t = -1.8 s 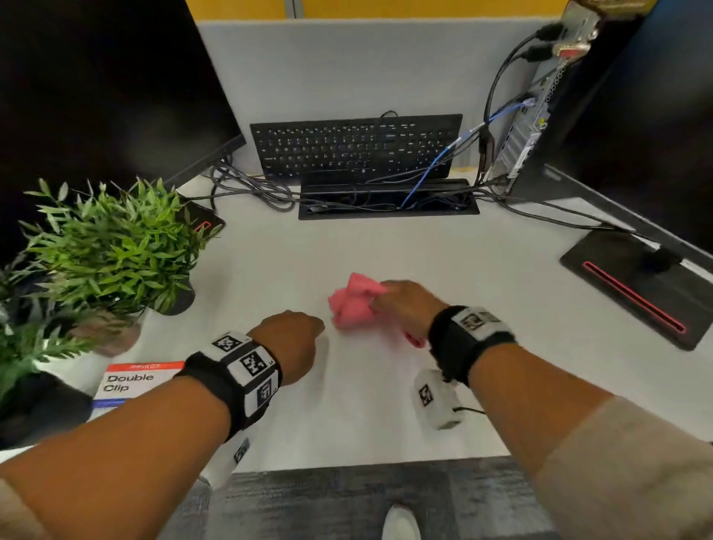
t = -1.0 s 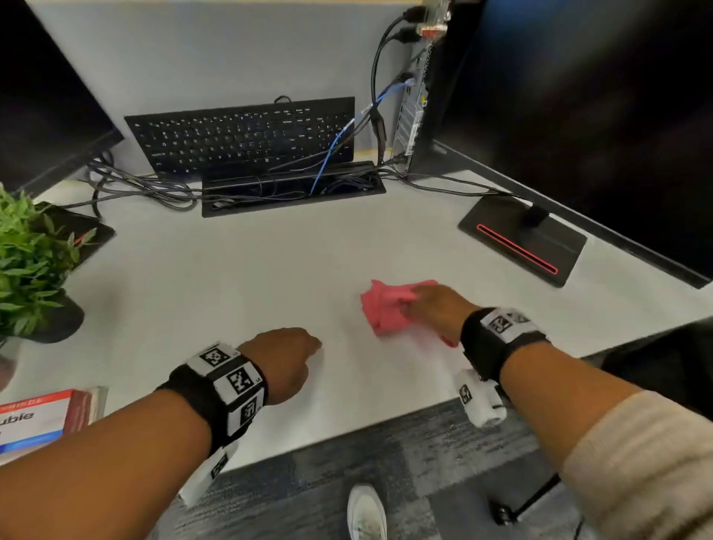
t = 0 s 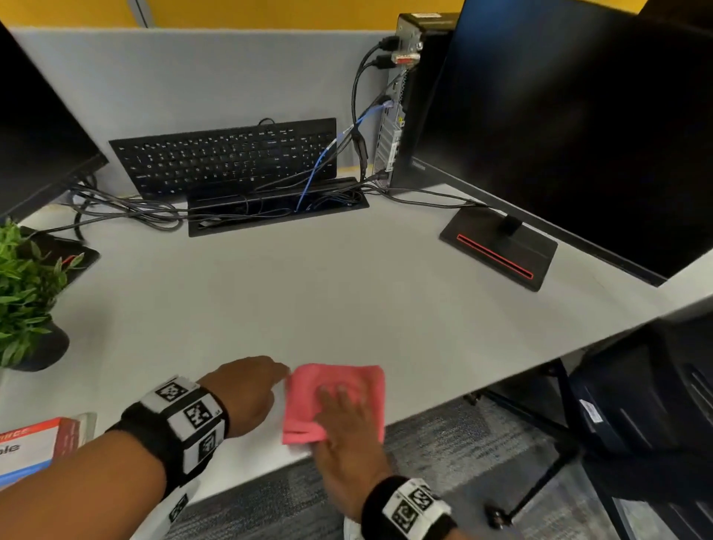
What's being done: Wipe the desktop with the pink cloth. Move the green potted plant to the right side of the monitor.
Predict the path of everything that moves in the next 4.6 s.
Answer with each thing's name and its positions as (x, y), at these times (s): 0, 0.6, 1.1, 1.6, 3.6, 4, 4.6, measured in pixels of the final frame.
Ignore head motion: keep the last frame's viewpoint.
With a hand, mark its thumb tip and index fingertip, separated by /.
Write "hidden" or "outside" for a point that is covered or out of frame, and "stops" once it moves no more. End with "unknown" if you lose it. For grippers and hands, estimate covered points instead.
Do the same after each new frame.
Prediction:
pink cloth: (334, 401) (302, 426) (417, 362) hidden (385, 328) stops
bushy light green potted plant: (25, 298) (25, 298) (25, 298) (25, 298) (329, 174) (354, 174) (359, 186)
left hand: (273, 382)/(293, 364) (237, 390)/(260, 362) (267, 375)/(278, 354) (159, 360)/(162, 338) (309, 226)/(305, 228) (343, 232)/(339, 232) (318, 230)/(304, 210)
right hand: (313, 431)/(304, 407) (307, 479)/(278, 446) (379, 421)/(393, 376) (246, 356)/(243, 349) unknown

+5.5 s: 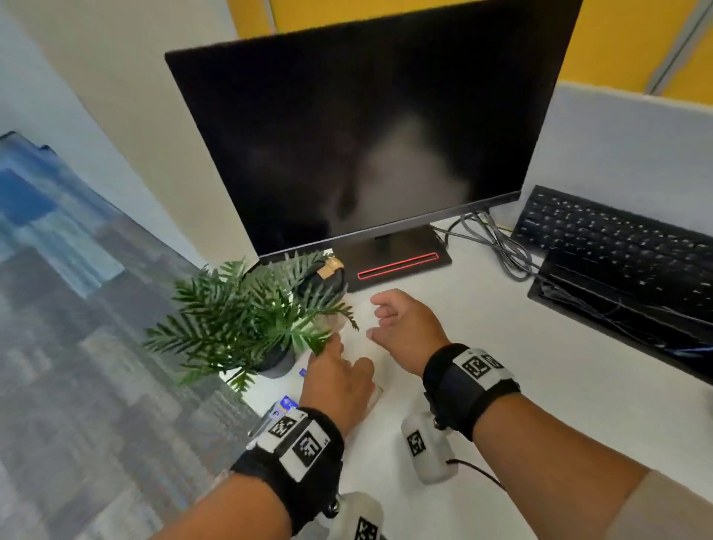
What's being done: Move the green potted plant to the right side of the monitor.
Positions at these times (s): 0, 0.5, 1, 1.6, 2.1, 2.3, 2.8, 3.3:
coffee cup with black lid: (323, 292) (336, 287) (466, 296) (635, 322) (623, 316) stops
left hand: (364, 362)/(356, 361) (337, 345)/(311, 341) (470, 345)/(470, 281) (631, 358)/(652, 313) (610, 352)/(630, 305) (606, 333)/(596, 289) (599, 305)/(608, 281) (578, 299)/(579, 277)
right hand: (371, 333)/(371, 303) (346, 300)/(337, 248) (463, 319)/(491, 264) (629, 344)/(690, 301) (619, 337)/(672, 297) (611, 327)/(664, 307) (610, 330)/(655, 309) (644, 339)/(682, 323)

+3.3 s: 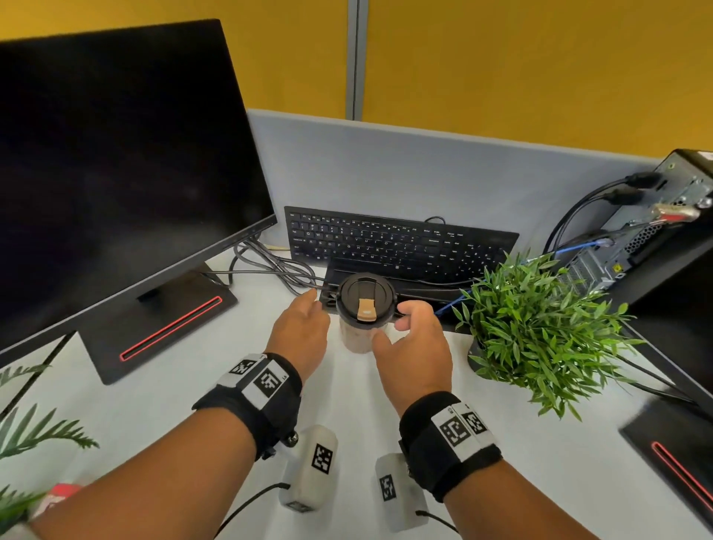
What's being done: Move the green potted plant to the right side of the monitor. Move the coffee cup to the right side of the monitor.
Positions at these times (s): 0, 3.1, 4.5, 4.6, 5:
dark green potted fern: (31, 440) (292, 297) (293, 287) stops
left hand: (322, 312)/(325, 288) (286, 348)/(272, 331) (265, 359)/(260, 344) (230, 380)/(237, 370) (58, 510)/(67, 505)
right hand: (377, 330)/(396, 306) (295, 330)/(292, 316) (338, 363)/(346, 355) (315, 382)/(314, 378) (112, 498)/(104, 492)

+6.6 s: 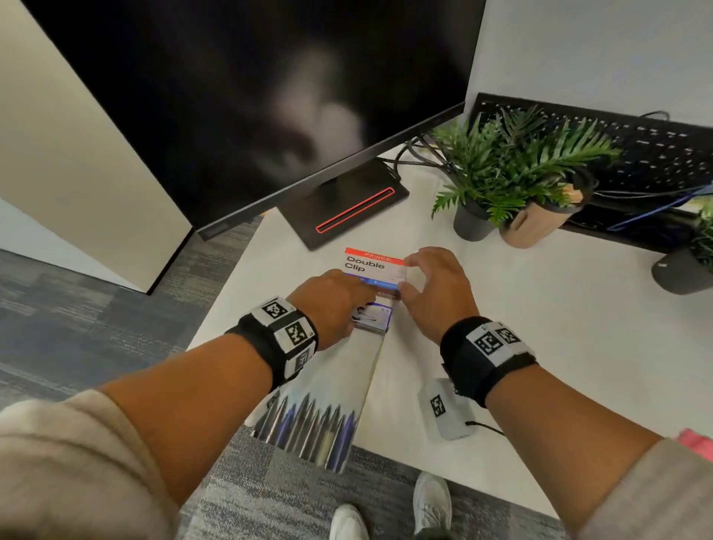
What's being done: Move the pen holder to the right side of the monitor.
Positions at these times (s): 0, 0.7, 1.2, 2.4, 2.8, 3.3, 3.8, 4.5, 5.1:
bushy light green potted plant: (691, 256) (691, 256) (691, 256) (691, 256) (691, 256) (691, 256) (691, 256) (691, 256) outside
coffee cup with black lid: (546, 214) (546, 214) (546, 214) (546, 214) (546, 214) (546, 214) (546, 214) (559, 204) (563, 206)
flat pen case showing a row of pens: (325, 384) (320, 397) (351, 379) (634, 320) (623, 293) (620, 281) (617, 275) (610, 276) (609, 277)
small blue staples box: (372, 316) (359, 306) stops
left hand: (359, 318)/(374, 297) (317, 356)/(288, 328) (338, 324)/(339, 316) (604, 370)/(575, 329) (596, 342)/(576, 283) (591, 319)/(579, 256) (577, 286)/(536, 247) (555, 247)/(524, 229) (497, 231)/(478, 223)
right hand: (402, 282)/(406, 263) (344, 376)/(359, 356) (381, 353)/(412, 317) (625, 350)/(640, 307) (614, 351)/(638, 283) (615, 333)/(640, 270) (614, 326)/(648, 264) (617, 321)/(646, 265) (681, 297)/(686, 316)

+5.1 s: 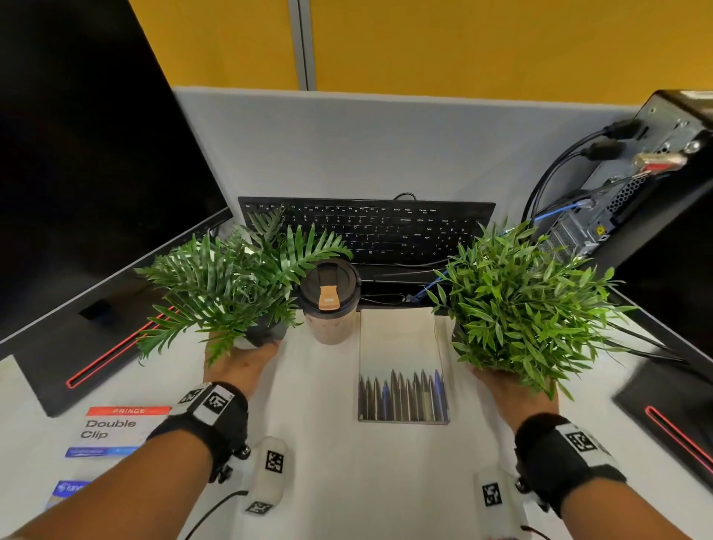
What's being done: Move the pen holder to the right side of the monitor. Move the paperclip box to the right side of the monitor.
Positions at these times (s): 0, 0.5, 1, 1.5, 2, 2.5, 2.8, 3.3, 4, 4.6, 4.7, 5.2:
bushy light green potted plant: (526, 306) (518, 302) (506, 299) stops
Double Clip box: (118, 431) (118, 431) (118, 431) (118, 437) (158, 414) (304, 376) (316, 364) (312, 366) stops
small blue staples box: (69, 490) (69, 490) (69, 490) (69, 490) (69, 490) (69, 490) (69, 490) (69, 490) (86, 519) (274, 445) (292, 432) (299, 417)
left hand: (277, 341)/(256, 336) (280, 331)/(267, 340) (261, 407)/(255, 398) (50, 491)/(50, 471) (104, 457)/(107, 433) (266, 399)/(266, 373) (284, 382)/(286, 357) (283, 385)/(280, 359) outside/(81, 507) (242, 475)/(250, 418) (247, 482)/(248, 415) (255, 483)/(260, 408)
right hand: (473, 368)/(492, 379) (469, 343)/(483, 358) (376, 406)/(376, 417) (134, 487)/(137, 442) (162, 446)/(178, 391) (325, 398)/(315, 360) (334, 381)/(331, 350) (334, 382)/(331, 357) outside/(129, 475) (291, 461)/(294, 450) (309, 444)/(310, 432) (311, 426)/(317, 414)

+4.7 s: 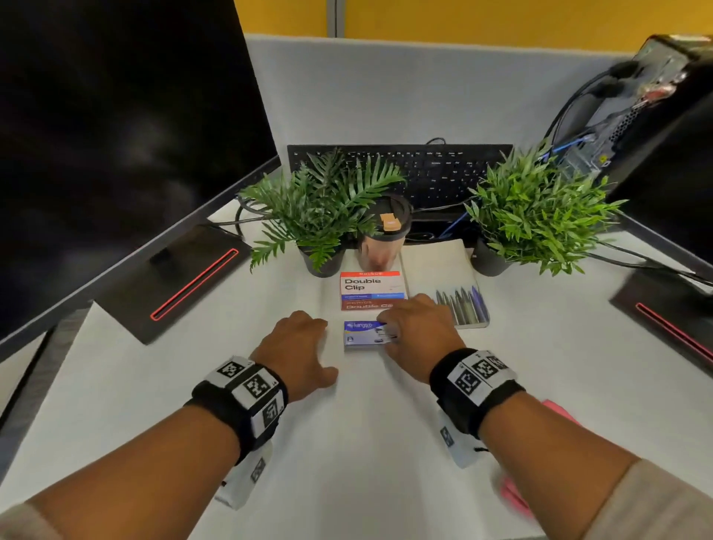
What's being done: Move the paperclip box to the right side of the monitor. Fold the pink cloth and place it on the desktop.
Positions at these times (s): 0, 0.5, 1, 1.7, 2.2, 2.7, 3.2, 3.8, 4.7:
pink cloth: (555, 414) (555, 414) (555, 414) (489, 486) (408, 456) (407, 455) (472, 465) (440, 517) (441, 437)
left hand: (339, 371)/(325, 327) (342, 375)/(331, 324) (350, 376)/(341, 335) (477, 507)/(452, 456) (415, 533)/(406, 471) (417, 486)/(393, 435) (425, 475)/(430, 439) (494, 454)/(494, 486) (441, 414)/(416, 389)
right hand: (385, 340)/(383, 333) (380, 331)/(382, 324) (484, 353)/(478, 335) (512, 487)/(502, 453) (433, 498)/(435, 440) (443, 489)/(458, 428) outside/(454, 477) (501, 504)/(473, 499) (504, 438)/(509, 402)

